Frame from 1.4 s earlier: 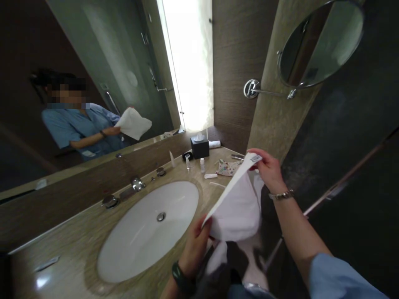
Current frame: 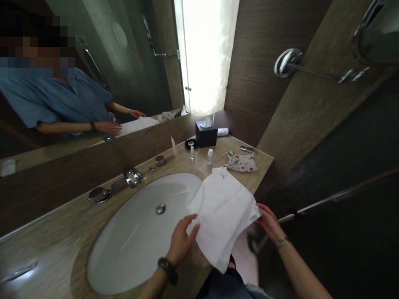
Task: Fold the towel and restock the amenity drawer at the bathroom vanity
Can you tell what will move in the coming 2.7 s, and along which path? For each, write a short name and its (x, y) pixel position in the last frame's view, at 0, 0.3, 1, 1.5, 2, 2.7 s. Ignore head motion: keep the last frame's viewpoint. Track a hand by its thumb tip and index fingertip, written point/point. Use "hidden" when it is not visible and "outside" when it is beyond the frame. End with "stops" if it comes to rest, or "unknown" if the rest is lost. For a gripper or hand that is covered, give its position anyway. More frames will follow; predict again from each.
white hand towel: (223, 214) (219, 220) (224, 216) (220, 197) (220, 198) (218, 188)
left hand: (197, 225)/(196, 217) (190, 207)/(187, 208) (207, 243)/(220, 222) (208, 191)/(208, 195) (213, 218)/(215, 210) (215, 190)/(214, 189)
right hand: (258, 211)/(257, 206) (224, 201)/(224, 193) (235, 204)/(228, 200) (237, 203)/(235, 202) (234, 211)/(227, 207) (219, 187)/(220, 190)

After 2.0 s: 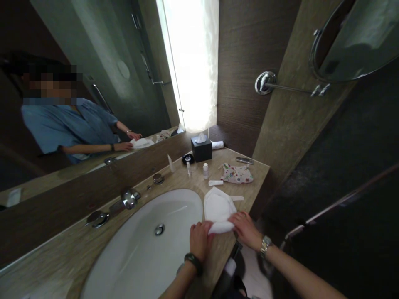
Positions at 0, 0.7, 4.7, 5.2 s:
white hand towel: (219, 212) (216, 201) outside hidden
left hand: (212, 235)/(214, 226) (213, 204)/(212, 203) unknown
right hand: (233, 225)/(226, 221) (217, 201)/(219, 204) unknown

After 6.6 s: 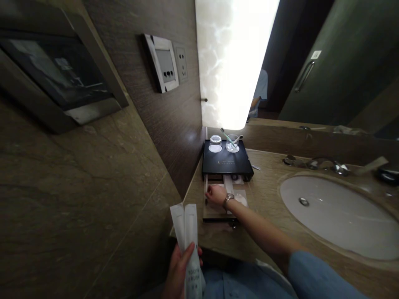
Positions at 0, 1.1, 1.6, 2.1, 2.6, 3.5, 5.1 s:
white toothbrush packets: (188, 243) hidden (182, 242) (189, 229) (195, 207) (217, 195) (220, 197)
thin white toothbrush: (206, 188) (208, 177) (210, 187) (207, 184) (217, 176) (245, 173) (315, 239)
right hand: (207, 194)/(209, 193) (220, 184)/(218, 179) (221, 192)/(219, 187) (218, 190)/(218, 187) (228, 182)/(224, 180) (246, 189)/(244, 187) (305, 255)/(287, 237)

